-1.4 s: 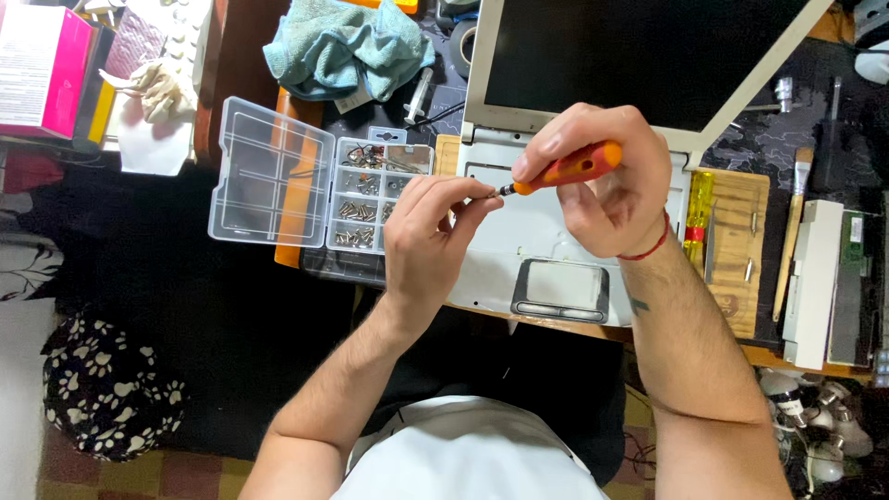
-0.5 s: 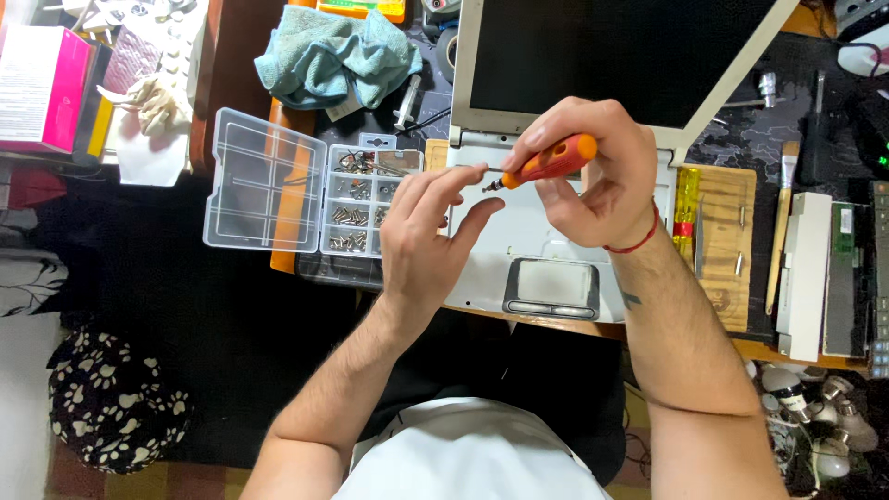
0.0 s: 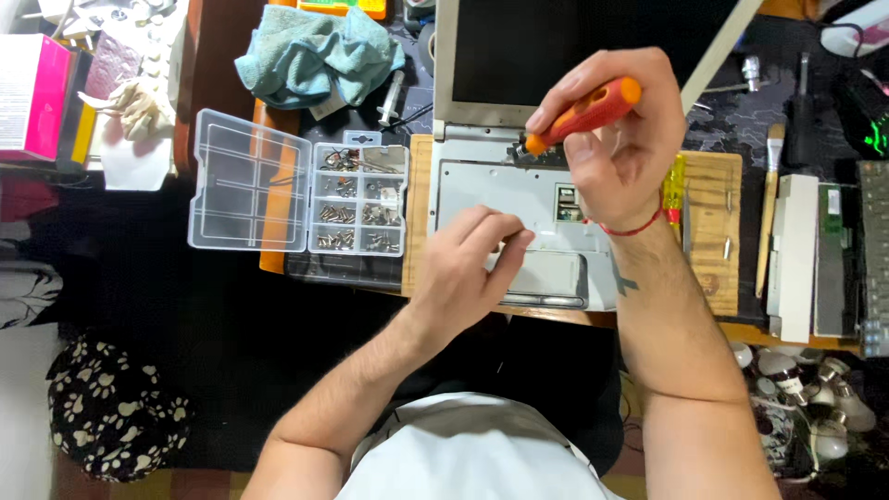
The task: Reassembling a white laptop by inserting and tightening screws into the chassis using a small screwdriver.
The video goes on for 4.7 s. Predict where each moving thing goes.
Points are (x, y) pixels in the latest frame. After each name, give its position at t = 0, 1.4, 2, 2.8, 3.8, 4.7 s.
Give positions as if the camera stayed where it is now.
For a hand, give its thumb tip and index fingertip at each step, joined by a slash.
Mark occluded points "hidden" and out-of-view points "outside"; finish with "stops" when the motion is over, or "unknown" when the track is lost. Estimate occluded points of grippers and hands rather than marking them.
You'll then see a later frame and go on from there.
red and orange screwdriver: (579, 117) (734, 209) (722, 216) (698, 223) (681, 225) (691, 226)
small metal screw: (508, 157) (668, 232) (664, 226) (654, 229) hidden hidden
left hand: (527, 234)/(520, 234) (645, 267)/(629, 253) (640, 255)/(628, 249) (638, 259)/(636, 237) (635, 259)/(636, 240) (636, 259)/(638, 248)
right hand: (570, 119)/(579, 89) (731, 216)/(725, 192) (722, 220)/(709, 206) (687, 231)/(683, 209) (670, 240)/(682, 224) (682, 253)/(712, 228)

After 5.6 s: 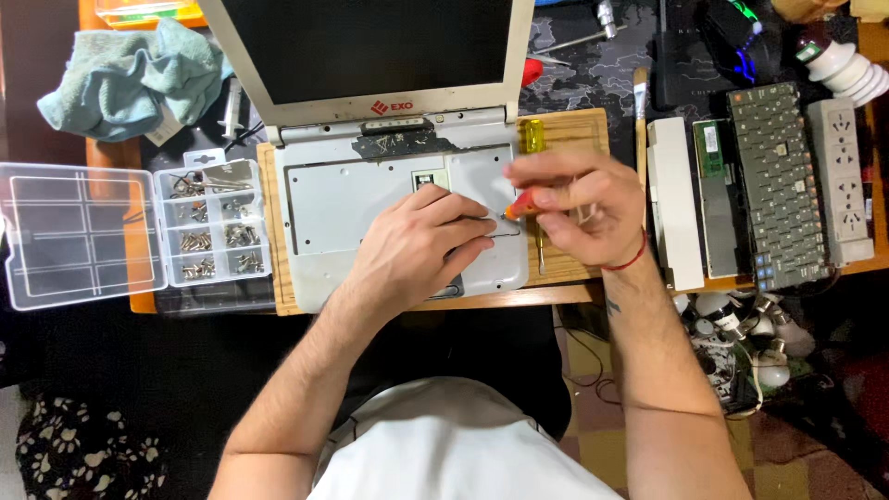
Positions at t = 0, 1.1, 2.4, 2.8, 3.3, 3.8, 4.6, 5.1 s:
right hand: (528, 215)/(533, 204) (509, 216)/(534, 196) (507, 219)/(536, 204) (507, 223)/(533, 204) (506, 220)/(534, 208) (506, 220)/(510, 204) (507, 219)/(527, 198) (509, 220)/(519, 207)

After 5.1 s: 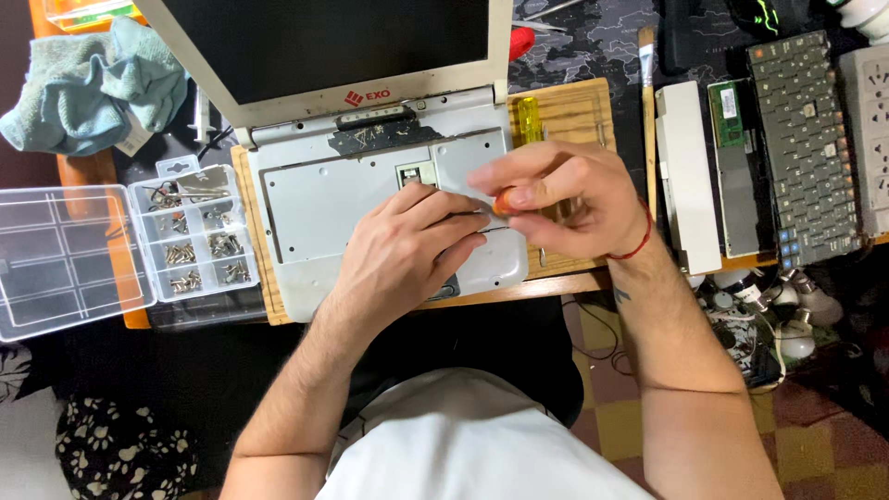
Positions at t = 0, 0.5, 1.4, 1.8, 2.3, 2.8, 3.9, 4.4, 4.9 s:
red and orange screwdriver: (511, 200) (518, 189) (508, 199) (505, 203) (508, 204) (560, 156) (423, 183) (128, 175) (172, 181)
left hand: (477, 234)/(481, 229) (477, 232)/(478, 228) (474, 233)/(476, 228) (474, 231)/(478, 227) (477, 232)/(478, 228) (476, 232)/(477, 228) (226, 280)/(255, 263) (154, 278)/(189, 259) (188, 261)/(197, 246)
right hand: (499, 219)/(508, 206) (500, 201)/(517, 184) (491, 219)/(502, 197) (494, 214)/(497, 201) (490, 219)/(501, 206) (544, 173)/(579, 119) (410, 206)/(443, 148) (135, 193)/(96, 181) (176, 207)/(152, 179)

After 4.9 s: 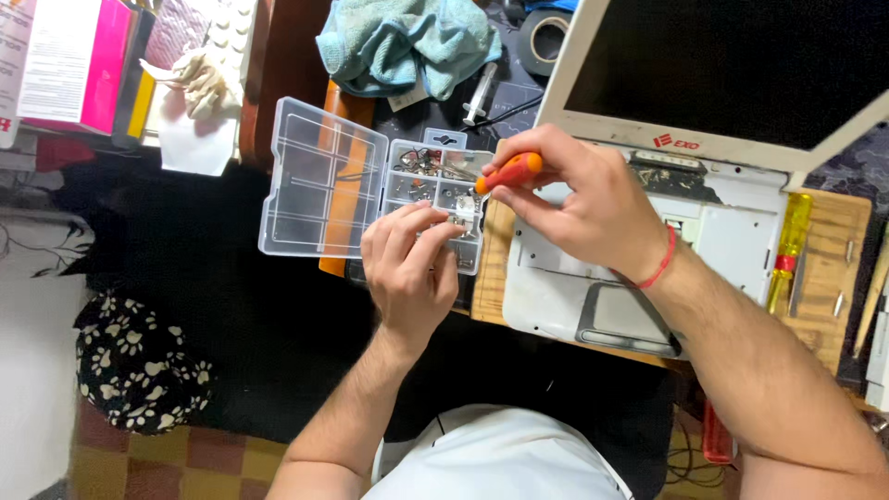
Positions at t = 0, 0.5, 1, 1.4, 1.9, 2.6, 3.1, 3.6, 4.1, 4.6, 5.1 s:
red and orange screwdriver: (508, 172) (509, 174) (505, 177) (506, 177) (497, 181) (509, 172) (517, 169) (518, 170) (540, 168) (559, 203) (564, 207)
small metal screw: hidden hidden hidden hidden hidden (464, 188) (462, 194) (465, 198) (462, 195) (465, 211) (469, 215)
left hand: (437, 240)/(458, 230) (439, 238)/(456, 225) (442, 236)/(458, 230) (441, 236)/(457, 230) (442, 235)/(457, 231) (440, 237)/(457, 231) (453, 220)/(444, 193) (463, 201)/(455, 194) (452, 200)/(454, 193) (455, 212)/(466, 212) (461, 214)/(469, 215)
right hand: (492, 195)/(494, 164) (495, 194)/(497, 163) (496, 196)/(492, 160) (495, 195)/(494, 159) (492, 197)/(484, 165) (497, 192)/(496, 155) (500, 189)/(508, 153) (499, 191)/(510, 154) (516, 189)/(535, 154) (539, 217)/(563, 180) (546, 219)/(562, 182)

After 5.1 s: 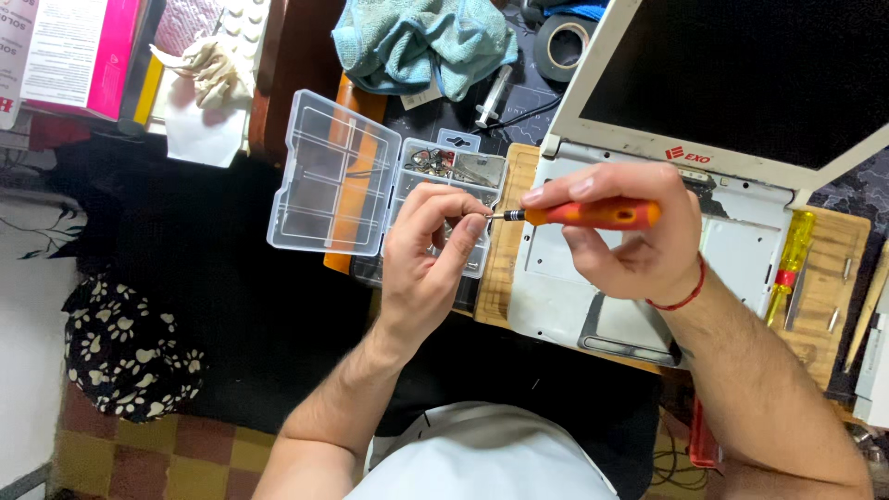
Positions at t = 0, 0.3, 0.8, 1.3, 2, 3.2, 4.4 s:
red and orange screwdriver: (586, 214) (582, 220) (591, 228) (702, 189) outside (849, 216) (831, 220)
small metal screw: (488, 217) (493, 218) (497, 221) (571, 216) (782, 245) (800, 235) hidden
left hand: (478, 215)/(485, 217) (482, 218)/(490, 216) (487, 221)/(493, 216) (521, 248)/(548, 241) (679, 304)/(678, 281) (747, 276)/(752, 249) (741, 282)/(754, 247)
right hand: (566, 225)/(586, 189) (554, 241)/(587, 197) (545, 250)/(594, 208) (657, 212)/(707, 154) (845, 207)/outside (809, 229)/(868, 179) (802, 232)/(839, 180)

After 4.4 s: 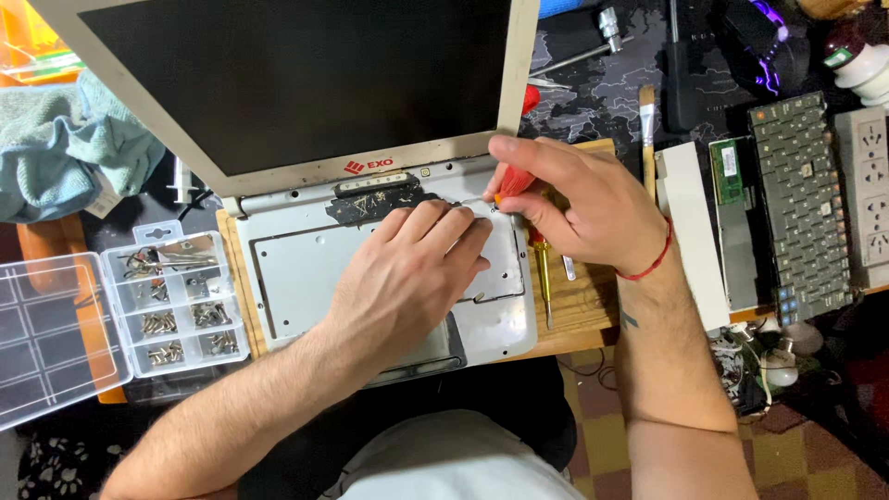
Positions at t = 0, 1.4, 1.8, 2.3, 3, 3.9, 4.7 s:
red and orange screwdriver: (514, 182) (510, 209) (509, 210) (508, 207) (510, 214) stops
right hand: (505, 198)/(491, 144) (504, 215)/(487, 191) (530, 206)/(500, 202) (507, 213)/(513, 202) (518, 213)/(509, 210) (499, 232)/(526, 208) (518, 249)/(528, 219)

